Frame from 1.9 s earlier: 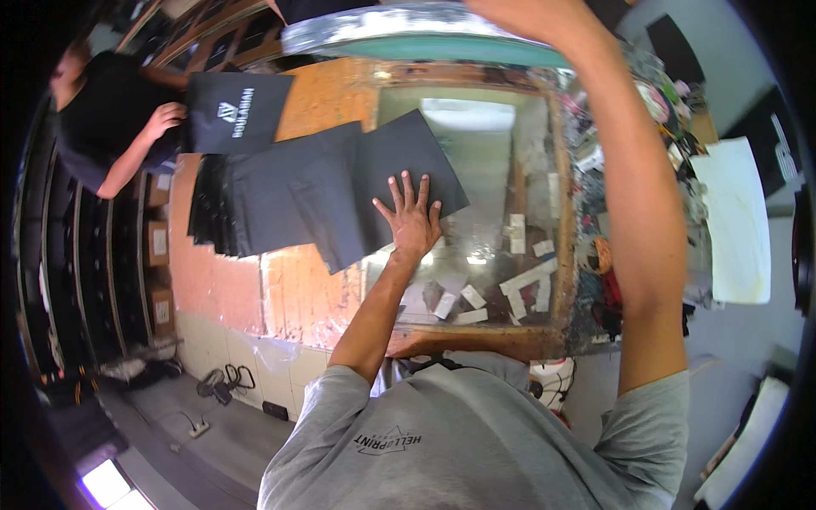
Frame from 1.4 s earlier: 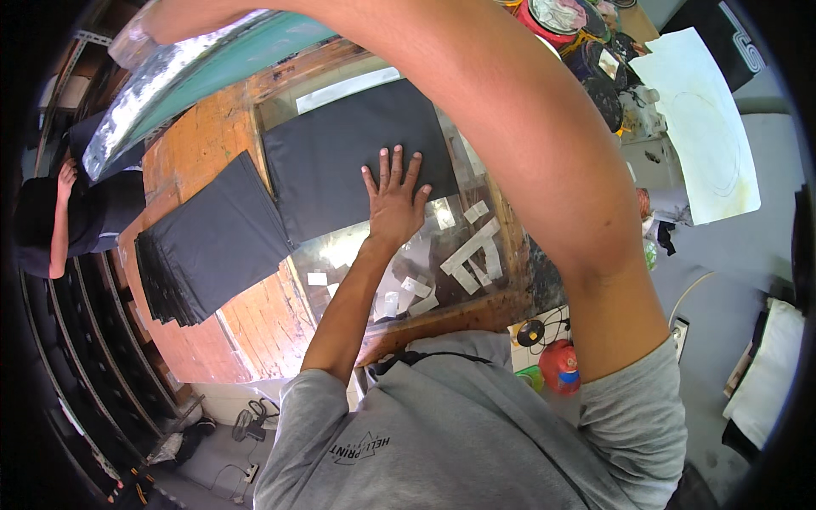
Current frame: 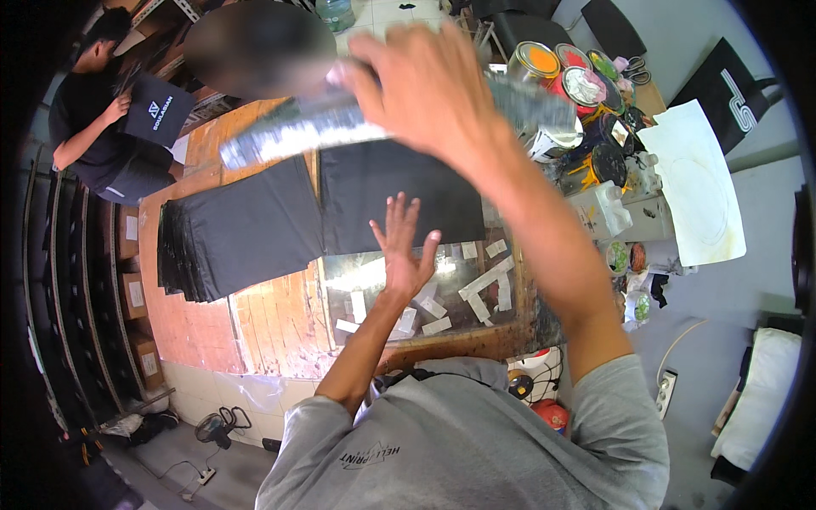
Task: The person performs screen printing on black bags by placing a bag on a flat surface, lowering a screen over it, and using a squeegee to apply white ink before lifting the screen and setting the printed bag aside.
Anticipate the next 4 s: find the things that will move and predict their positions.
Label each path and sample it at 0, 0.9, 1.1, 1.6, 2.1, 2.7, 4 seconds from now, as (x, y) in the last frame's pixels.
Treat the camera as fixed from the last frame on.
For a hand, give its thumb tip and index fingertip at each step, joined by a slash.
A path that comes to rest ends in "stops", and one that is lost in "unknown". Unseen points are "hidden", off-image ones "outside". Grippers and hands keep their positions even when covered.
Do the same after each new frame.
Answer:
green screen printing frame: (383, 117) (402, 173) (401, 171) (401, 173) (393, 170) (361, 129) (340, 63)
wooden squeegee: (363, 74) (402, 197) (397, 134) (415, 87) (407, 217) (353, 78) outside
black bag: (400, 195) hidden hidden hidden hidden (396, 197) (173, 83)
left hand: (439, 235)/(413, 200) (378, 267)/(381, 270) (378, 270)/(384, 272) (380, 275)/(381, 282) (377, 266)/(378, 267) (318, 178)/(316, 187) (317, 238)/(310, 238)
right hand: (344, 74)/(366, 57) (412, 198)/(386, 175) (403, 137)/(379, 116) (424, 93)/(401, 72) (422, 218)/(388, 194) (344, 77)/(377, 61) outside

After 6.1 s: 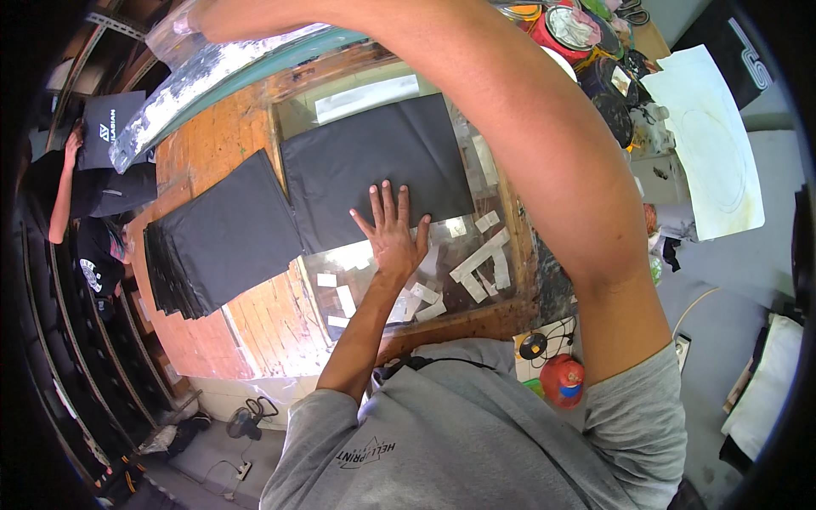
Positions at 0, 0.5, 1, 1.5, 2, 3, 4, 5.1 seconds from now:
green screen printing frame: (255, 64) (298, 55) (364, 151) (371, 153) (372, 148) (337, 152) (229, 70) (373, 146)
wooden squeegee: (179, 36) (201, 31) (379, 216) (386, 216) (359, 86) (348, 220) (238, 6) (388, 230)
black bag: (376, 172) (370, 181) hidden hidden hidden hidden (218, 219) (56, 211)
translucent plastic bottle: (590, 184) (590, 184) (590, 184) (590, 184) (590, 184) (590, 184) hidden (575, 166)
left hand: (425, 218)/(401, 188) (428, 215)/(405, 185) (341, 269)/(356, 250) (359, 255)/(371, 256) (362, 263)/(373, 259) (332, 264)/(332, 245) (176, 229)/(159, 237) (371, 242)/(376, 235)
right hand: outside outside (382, 218)/(352, 191) (394, 216)/(361, 197) (366, 88)/(338, 72) (337, 239)/(322, 186) (217, 6)/outside (555, 177)/(594, 161)

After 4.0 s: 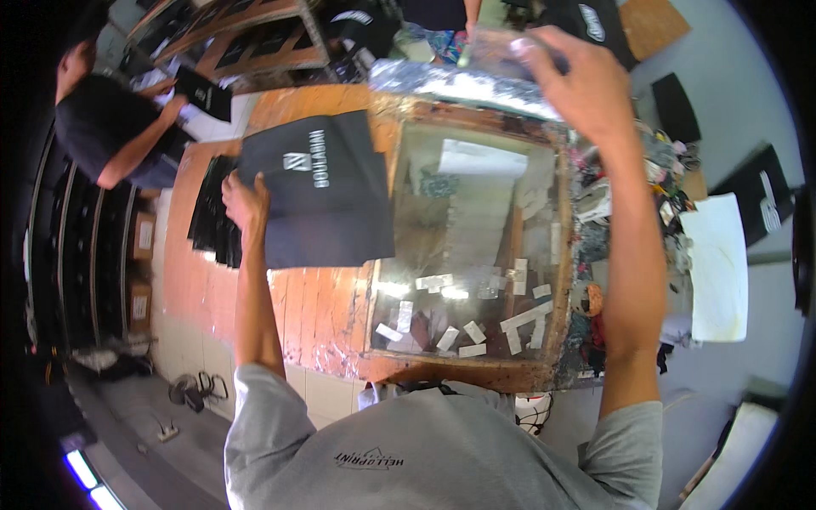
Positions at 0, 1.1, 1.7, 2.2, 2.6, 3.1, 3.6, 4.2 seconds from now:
green screen printing frame: (478, 87) (478, 197) stops
wooden squeegee: (516, 54) (461, 270) (463, 274) (460, 272) (460, 271) (466, 266) (471, 270) (478, 176)
black bag: (315, 189) (230, 48) stops
translucent plastic bottle: hidden (620, 266) (555, 175) (591, 218) (627, 289) stops
left hand: (259, 174)/(235, 171) (447, 274)/(448, 270) (448, 279)/(446, 277) (445, 277)/(445, 274) (444, 275)/(448, 273) (440, 271)/(453, 271) (410, 266)/(440, 266) (417, 272)/(433, 290)
right hand: (517, 46)/(530, 39) (601, 271)/(630, 268) (543, 193)/(561, 172) (580, 234)/(612, 212) (620, 297)/(644, 303) (461, 292)/(452, 271) (469, 282)/(468, 259) (478, 182)/(468, 166)

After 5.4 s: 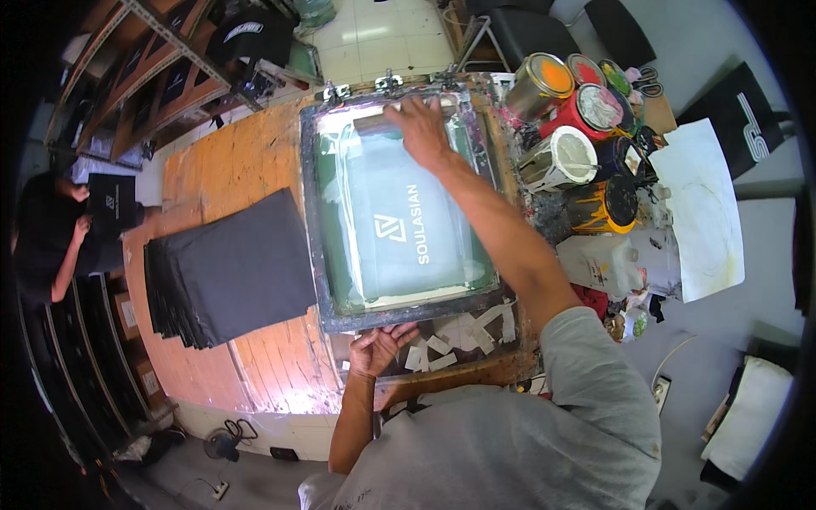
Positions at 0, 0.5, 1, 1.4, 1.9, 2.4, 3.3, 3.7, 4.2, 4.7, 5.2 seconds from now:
green screen printing frame: (405, 207) (400, 207) (401, 206) (401, 204) (407, 208) (407, 207) (399, 205) (399, 203) (398, 204) (399, 204) (384, 224)
wooden squeegee: (403, 119) (413, 288) (375, 120) (395, 100) (404, 101) (417, 120) (397, 103) (385, 108) (399, 121) (398, 149) (415, 274)
left hand: (374, 333)/(391, 304) (370, 324)/(402, 305) (373, 331)/(406, 309) (375, 335)/(404, 310) (371, 336)/(403, 310) (371, 335)/(401, 308) (375, 330)/(405, 309) (374, 332)/(404, 306) (374, 332)/(405, 306) (369, 324)/(401, 316) (341, 326)/(387, 302)
right hand: (408, 121)/(386, 108) (415, 297)/(391, 279) (380, 122)/(357, 111) (401, 116)/(377, 98) (409, 115)/(386, 99) (427, 131)/(404, 108) (404, 111)/(385, 99) (392, 117)/(369, 102) (408, 132)/(384, 116) (408, 159)/(391, 140) (391, 285)/(398, 246)

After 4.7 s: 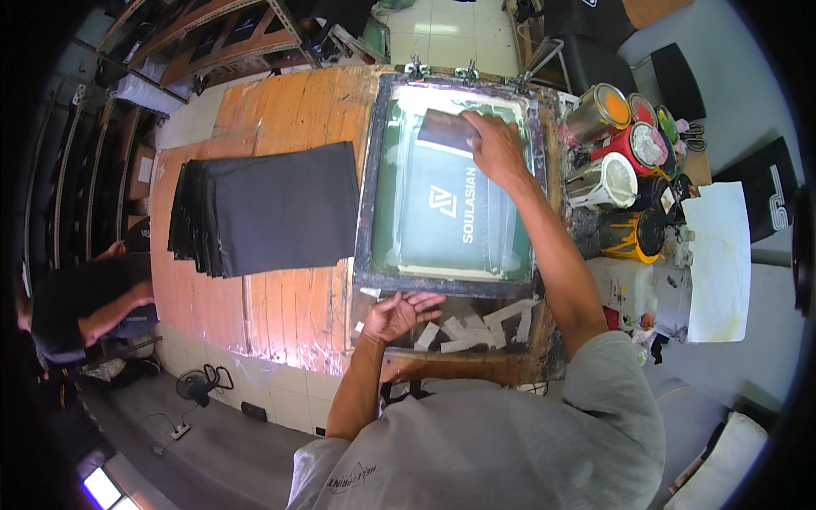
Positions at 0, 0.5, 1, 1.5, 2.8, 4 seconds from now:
green screen printing frame: (453, 185) (456, 186) (438, 98) (448, 78) (455, 75) (451, 84)
wooden squeegee: (465, 134) (473, 237) (492, 46) hidden outside (439, 7)
black bag: (283, 208) (283, 208) (290, 206) (289, 207) (451, 196) (452, 209)
left hand: (395, 290)/(427, 291) (383, 275)/(431, 264) (350, 231)/(330, 229) (353, 234)/(336, 227) (492, 242)/(490, 212) (475, 260)/(466, 225)
right hand: (472, 145)/(461, 124) (446, 244)/(465, 207) (473, 35)/(525, 47) (487, 4)/(525, 17) outside/(500, 19) (510, 15)/(510, 20)

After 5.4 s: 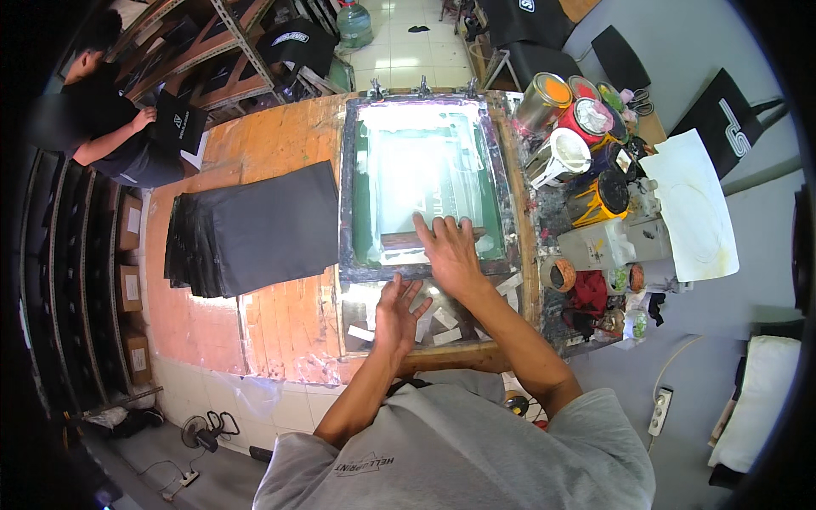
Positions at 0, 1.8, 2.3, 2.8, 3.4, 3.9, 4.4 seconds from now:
green screen printing frame: (423, 185) (422, 138) (403, 66) (405, 63) (394, 79) (396, 81) (409, 74)
wooden squeegee: (433, 238) (411, 125) hidden hidden hidden hidden hidden
black bag: hidden (427, 198) (416, 194) (229, 181) stops
black bag: (268, 227) (268, 227) (268, 227) (268, 227) (281, 228) (395, 199) (425, 200)
left hand: (394, 275)/(403, 275) (343, 205)/(363, 197) (342, 204)/(338, 208) (274, 227)/(263, 232) (322, 233)/(324, 238) (444, 229)/(436, 200) (459, 241)/(445, 209)
right hand: (426, 240)/(417, 212) (390, 135)/(410, 91) outside/(442, 13) outside (405, 20)/(437, 19) (400, 24)/(420, 28) (416, 13)/(430, 18)

